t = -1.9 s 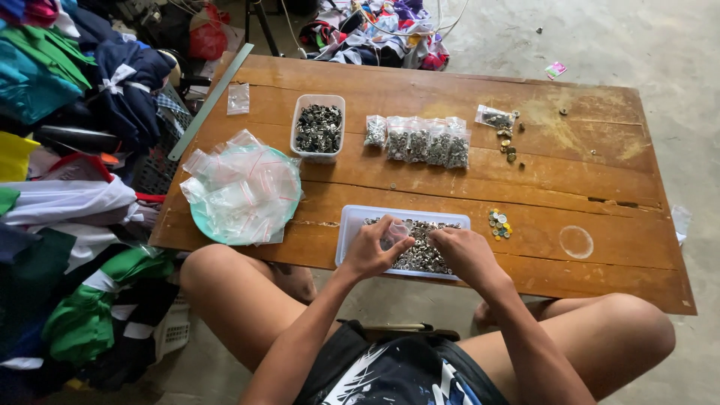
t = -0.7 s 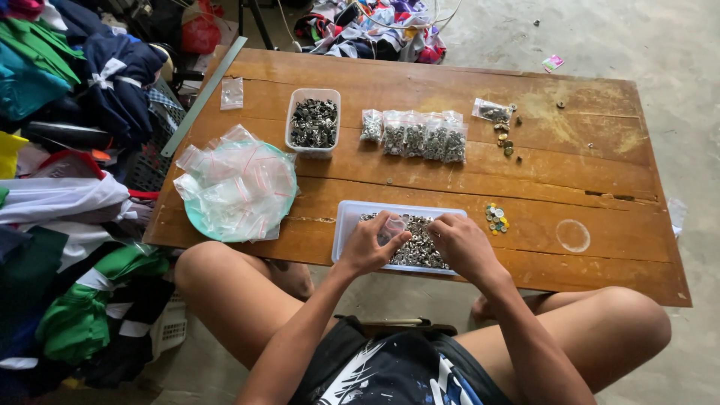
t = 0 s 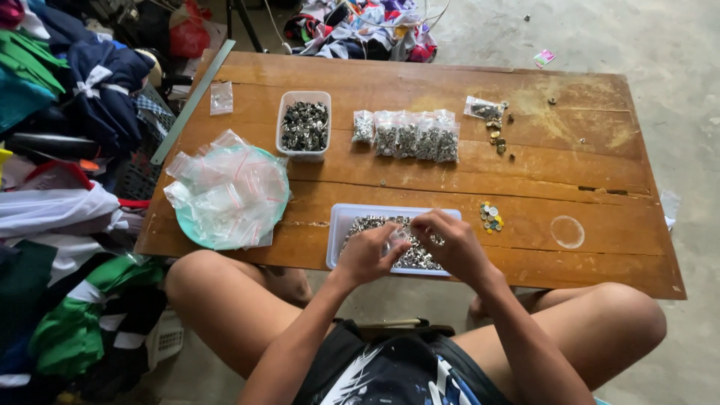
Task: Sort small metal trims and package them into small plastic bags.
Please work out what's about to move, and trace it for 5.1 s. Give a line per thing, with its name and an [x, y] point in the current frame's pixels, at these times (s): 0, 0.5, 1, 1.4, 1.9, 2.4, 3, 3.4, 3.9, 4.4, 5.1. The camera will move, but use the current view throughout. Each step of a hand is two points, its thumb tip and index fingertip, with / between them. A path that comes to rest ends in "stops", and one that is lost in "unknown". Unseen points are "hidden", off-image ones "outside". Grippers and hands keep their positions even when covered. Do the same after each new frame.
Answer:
small clear plastic zip bag: [397, 239] [397, 240] [380, 225] [381, 228] [384, 230] [383, 233] [396, 244] [397, 249] [391, 240] stops
left hand: [410, 248]/[403, 235] [410, 248]/[405, 239] [400, 237]/[386, 217] [398, 243]/[391, 225] [403, 245]/[396, 222] [406, 242]/[393, 233] [413, 256]/[402, 239] [416, 262]/[407, 244] [407, 248]/[400, 236] stops
right hand: [416, 232]/[408, 225] [410, 231]/[403, 226] [425, 249]/[422, 245] [429, 241]/[427, 239] [420, 243]/[419, 242] [427, 241]/[420, 239] [422, 233]/[411, 228] [411, 241]/[401, 240] [416, 234]/[407, 228] [419, 254]/[417, 249] [423, 245]/[420, 244]

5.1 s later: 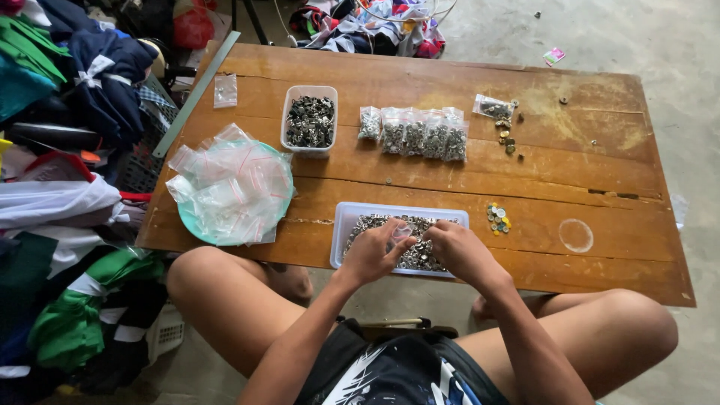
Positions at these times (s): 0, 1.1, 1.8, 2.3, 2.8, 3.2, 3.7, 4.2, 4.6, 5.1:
left hand: [414, 241]/[407, 230] [413, 241]/[407, 230] [413, 241]/[407, 231] [413, 241]/[408, 232] [413, 238]/[407, 234] [413, 239]/[406, 229] [411, 234]/[407, 224] [416, 235]/[409, 228] [414, 231]/[409, 226] [409, 225]/[410, 230]

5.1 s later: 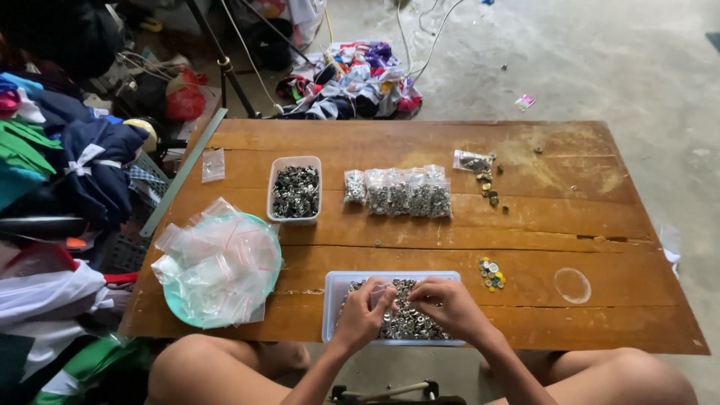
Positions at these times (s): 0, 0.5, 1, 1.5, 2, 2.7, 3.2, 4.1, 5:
small clear plastic zip bag: [380, 295] [386, 293] [395, 299] [401, 304] [395, 301] [375, 295] [376, 285] [374, 304] [368, 293]
left hand: [396, 293]/[398, 296] [402, 296]/[399, 293] [414, 311]/[402, 296] [414, 313]/[404, 299] [411, 307]/[403, 298] [391, 297]/[389, 288] [392, 285]/[386, 279] [389, 296]/[384, 292] [384, 285]/[376, 292]
right hand: [409, 306]/[407, 305] [410, 307]/[404, 304] [414, 290]/[411, 281] [411, 293]/[405, 288] [409, 294]/[401, 290] [413, 303]/[411, 284] [417, 304]/[405, 291] [398, 304]/[403, 292] [381, 314]/[381, 300]

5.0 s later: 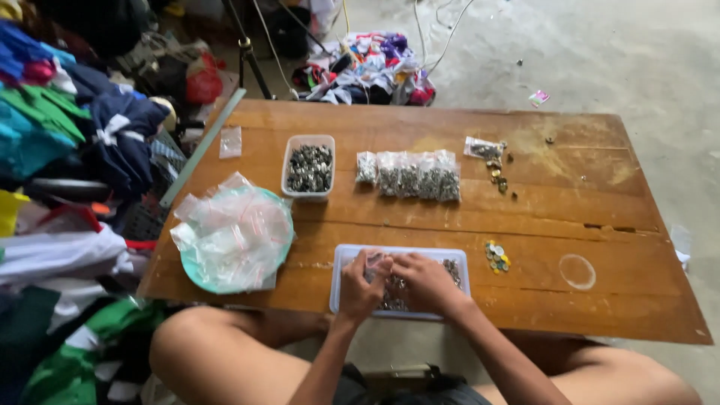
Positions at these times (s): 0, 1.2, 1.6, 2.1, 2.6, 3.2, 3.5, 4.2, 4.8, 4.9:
small clear plastic zip bag: [376, 264] [375, 269] [371, 286] [348, 272] [349, 264] [368, 270] [388, 267] [398, 259] stops
left hand: [392, 257]/[384, 265] [391, 258]/[382, 264] [384, 268]/[375, 275] [359, 255]/[354, 254] [360, 250]/[352, 252] [383, 254]/[372, 255] [411, 266]/[393, 261] [413, 270]/[398, 256] stops
right hand: [387, 288]/[388, 274] [415, 276]/[414, 260] [407, 283]/[413, 274] [355, 282]/[356, 273] [374, 287]/[374, 277] [395, 283]/[394, 287] [423, 285]/[416, 285] [425, 275]/[422, 280] [427, 284]/[420, 286] [428, 284]/[422, 289]

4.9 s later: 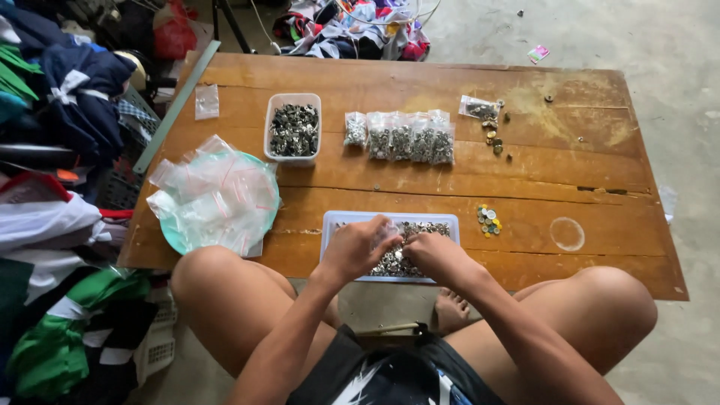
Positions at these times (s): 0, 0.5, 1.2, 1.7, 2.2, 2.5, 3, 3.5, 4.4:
small clear plastic zip bag: [386, 233] [389, 240] [395, 248] [390, 237] [377, 240] [380, 252] [382, 259] [384, 260] [401, 262]
left hand: [399, 242]/[388, 228] [403, 245]/[396, 235] [411, 257]/[405, 246] [401, 241]/[399, 241] [395, 245]/[390, 238] [395, 258]/[393, 252] [397, 266]/[396, 259] [398, 264]/[395, 258] [418, 276]/[410, 265]
right hand: [417, 257]/[412, 262] [417, 252]/[414, 253] [410, 246]/[408, 238] [401, 224]/[399, 226] [403, 253]/[406, 251] [405, 250]/[405, 256] [417, 259]/[415, 263] [422, 261]/[419, 261] [415, 252]/[415, 250]

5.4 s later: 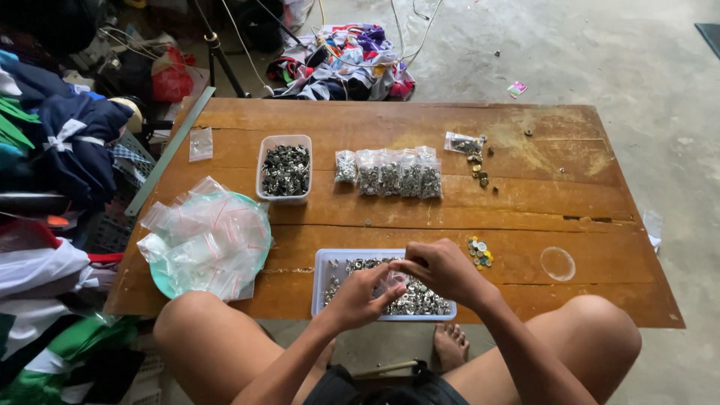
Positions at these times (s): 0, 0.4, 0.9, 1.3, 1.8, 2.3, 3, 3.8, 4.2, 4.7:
small clear plastic zip bag: [391, 282] [392, 276] [390, 274] [385, 270] [384, 271] [366, 254] [370, 257] [377, 265] [376, 255] [371, 252]
left hand: [405, 292]/[405, 273] [406, 287]/[402, 281] [404, 283]/[399, 275] [401, 279]/[398, 271] [402, 275]/[395, 277] [388, 258]/[385, 252] [389, 260]/[385, 253] [394, 266]/[391, 262] [393, 261]/[390, 257] [391, 253]/[386, 248]
right hand: [394, 269]/[413, 270] [395, 256]/[405, 265] [410, 257]/[396, 252] [405, 259]/[394, 257] [397, 259]/[387, 262] [404, 268]/[395, 263] [406, 270]/[399, 266] [409, 276]/[404, 273] [408, 275]/[403, 279] [402, 273]/[398, 268]

